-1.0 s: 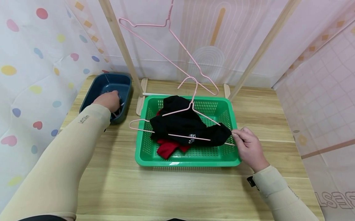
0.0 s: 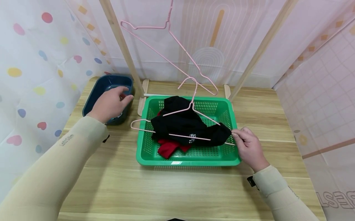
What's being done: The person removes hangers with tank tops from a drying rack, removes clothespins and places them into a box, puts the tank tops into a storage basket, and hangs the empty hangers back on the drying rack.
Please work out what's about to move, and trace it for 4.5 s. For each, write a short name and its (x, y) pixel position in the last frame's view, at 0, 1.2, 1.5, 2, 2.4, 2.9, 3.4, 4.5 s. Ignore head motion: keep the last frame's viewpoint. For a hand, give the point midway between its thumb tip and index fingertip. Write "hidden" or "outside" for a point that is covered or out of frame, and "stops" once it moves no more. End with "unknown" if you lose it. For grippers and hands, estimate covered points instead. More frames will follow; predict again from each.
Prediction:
pink wire hanger: (189, 123) (191, 121) (192, 122) (193, 122) (193, 122) (197, 123) (201, 123) (203, 123)
left hand: (124, 94) (155, 121) (155, 122) (154, 123) (151, 123) (148, 124) (145, 122) (142, 119)
right hand: (222, 133) (224, 132) (225, 133) (226, 134) (226, 134) (232, 134) (236, 135) (239, 135)

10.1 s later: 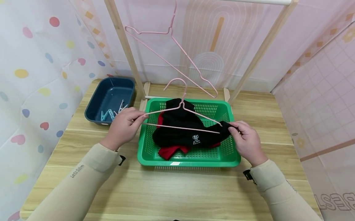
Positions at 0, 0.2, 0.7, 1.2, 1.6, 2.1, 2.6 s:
pink wire hanger: hidden (179, 114) (170, 112) (165, 109) stops

